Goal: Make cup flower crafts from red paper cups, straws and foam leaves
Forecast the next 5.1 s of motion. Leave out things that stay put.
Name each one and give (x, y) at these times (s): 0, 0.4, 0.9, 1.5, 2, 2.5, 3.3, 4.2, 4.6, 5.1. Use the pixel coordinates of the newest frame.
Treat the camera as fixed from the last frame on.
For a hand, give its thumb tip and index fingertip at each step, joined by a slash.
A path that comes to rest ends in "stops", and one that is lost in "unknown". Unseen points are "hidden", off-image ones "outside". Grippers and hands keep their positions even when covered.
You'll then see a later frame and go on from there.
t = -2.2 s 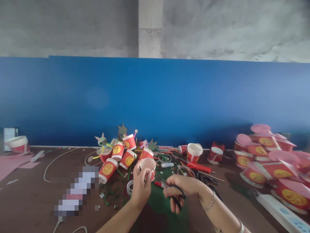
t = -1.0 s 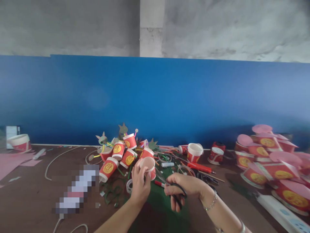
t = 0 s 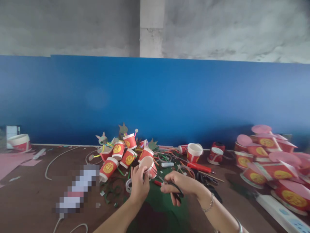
red paper cup: (148, 168) (149, 168) (148, 167) (148, 167) (148, 167) (150, 168) (147, 162) (147, 156) (144, 161) (146, 161)
black-handled scissors: (170, 185) (169, 185) (167, 182) (164, 179) (166, 185) (163, 188) (160, 180) (162, 182) (165, 181) (172, 182)
left hand: (146, 172)/(149, 172) (145, 172)/(147, 171) (145, 171)/(146, 173) (144, 171)/(146, 171) (145, 172)/(147, 173) (146, 173)/(148, 173) (145, 169)/(146, 172) (143, 165)/(145, 171) (138, 165)/(138, 158) unknown
right hand: (161, 188)/(168, 193) (161, 189)/(167, 191) (159, 179)/(164, 190) (160, 171)/(160, 187) (156, 183)/(164, 193) (157, 194)/(169, 192) (160, 172)/(156, 184) (157, 196)/(163, 189) (163, 194)/(165, 181) (165, 193)/(167, 189)

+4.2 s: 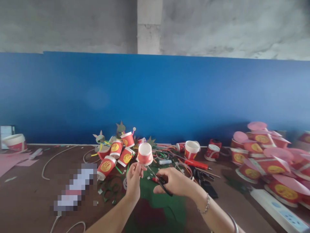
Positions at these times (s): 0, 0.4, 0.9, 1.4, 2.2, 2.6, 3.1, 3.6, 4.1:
red paper cup: (145, 154) (142, 159) (144, 159) (147, 159) (146, 171) (146, 170) (146, 168) (151, 171) (151, 171)
black-handled scissors: (159, 179) (163, 178) (170, 179) (167, 167) (174, 181) (176, 178) (171, 177) (164, 174) (164, 174)
long wooden stick: hidden hidden (200, 199) (200, 199) (200, 199) (200, 199) (200, 199) (200, 199) (194, 174)
left hand: (140, 163)/(143, 169) (135, 163)/(136, 156) unknown
right hand: (155, 193)/(161, 186) (160, 191)/(163, 178) (163, 190)/(164, 186) (163, 169)/(163, 174) (168, 190)/(171, 188) (168, 177)/(167, 187) (175, 181)/(172, 175) unknown

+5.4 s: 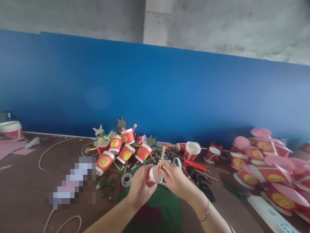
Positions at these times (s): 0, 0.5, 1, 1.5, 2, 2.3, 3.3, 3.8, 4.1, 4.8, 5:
red paper cup: (154, 175) (151, 174) (146, 168) (142, 165) (142, 166) (142, 166) (146, 169) stops
long wooden stick: (161, 163) (158, 166) (153, 166) (162, 176) (161, 174) (161, 176) (168, 180) (170, 183) (170, 182) (170, 184) (174, 185)
left hand: (152, 181)/(153, 167) (153, 178)/(150, 167) (152, 172)/(143, 161) (147, 167)/(138, 160) unknown
right hand: (163, 170)/(158, 171) (160, 170)/(158, 175) (160, 170)/(156, 172) (168, 181)/(169, 192) (160, 173)/(156, 172) (161, 174)/(162, 183) (156, 175)/(158, 181) (157, 171)/(157, 181) (156, 172)/(157, 182) (155, 173)/(154, 172) (156, 171)/(153, 174)

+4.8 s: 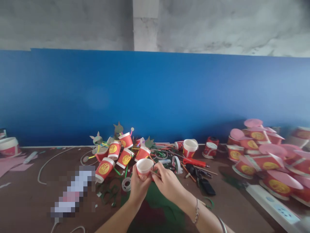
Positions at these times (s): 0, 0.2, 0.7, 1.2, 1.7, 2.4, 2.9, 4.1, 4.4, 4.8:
long wooden stick: (170, 183) (173, 184) (181, 187) (182, 185) (180, 185) (167, 177) (167, 176) (174, 218) stops
left hand: (150, 172)/(144, 165) (150, 172)/(144, 166) (152, 175)/(145, 166) (152, 176)/(145, 166) (151, 172)/(144, 166) (156, 177)/(150, 166) (155, 176)/(149, 165) (153, 175)/(145, 163) stops
right hand: (155, 174)/(153, 173) (155, 172)/(153, 175) (155, 173)/(154, 177) (155, 175)/(154, 177) (153, 176)/(160, 184) (158, 177)/(156, 180) (157, 177)/(154, 178) (170, 175)/(162, 169) stops

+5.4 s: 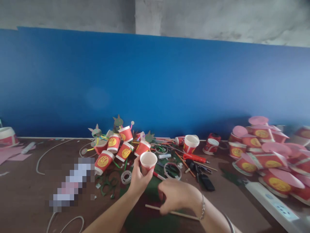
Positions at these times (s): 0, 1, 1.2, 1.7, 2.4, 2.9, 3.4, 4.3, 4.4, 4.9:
red paper cup: (148, 163) (148, 163) (150, 166) (157, 173) (155, 171) (143, 162) stops
long wooden stick: (173, 212) (191, 159) (185, 158) (181, 160) (160, 177) (153, 168) (164, 187) (180, 189) (181, 191) (176, 195)
left hand: (151, 168)/(144, 156) (153, 168)/(146, 157) (155, 172)/(148, 157) (156, 179)/(156, 163) (155, 177)/(152, 162) (149, 166)/(137, 154) (149, 167)/(138, 155) (147, 163)/(142, 158) (146, 163)/(141, 158) (148, 165)/(142, 159)
right hand: (164, 205)/(163, 200) (202, 149)/(194, 160) (195, 145)/(190, 157) (189, 140)/(185, 154) (158, 159)/(157, 159) (161, 178)/(165, 191) (159, 179)/(159, 184) (169, 175)/(168, 187) (167, 176)/(166, 188) (161, 180)/(164, 190)

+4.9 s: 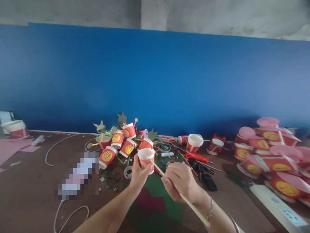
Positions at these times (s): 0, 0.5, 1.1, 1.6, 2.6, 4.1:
long wooden stick: (179, 192) (170, 191) (169, 192) (157, 185) (163, 195) (163, 195)
left hand: (150, 162)/(145, 156) (153, 166)/(147, 154) (154, 166)/(149, 156) (153, 162)/(144, 153) (156, 166)/(149, 154) (158, 166)/(150, 154)
right hand: (164, 177)/(167, 187) (157, 176)/(160, 181) (156, 176)/(159, 182) (162, 164)/(159, 166) (154, 176)/(155, 186) (154, 176)/(154, 186)

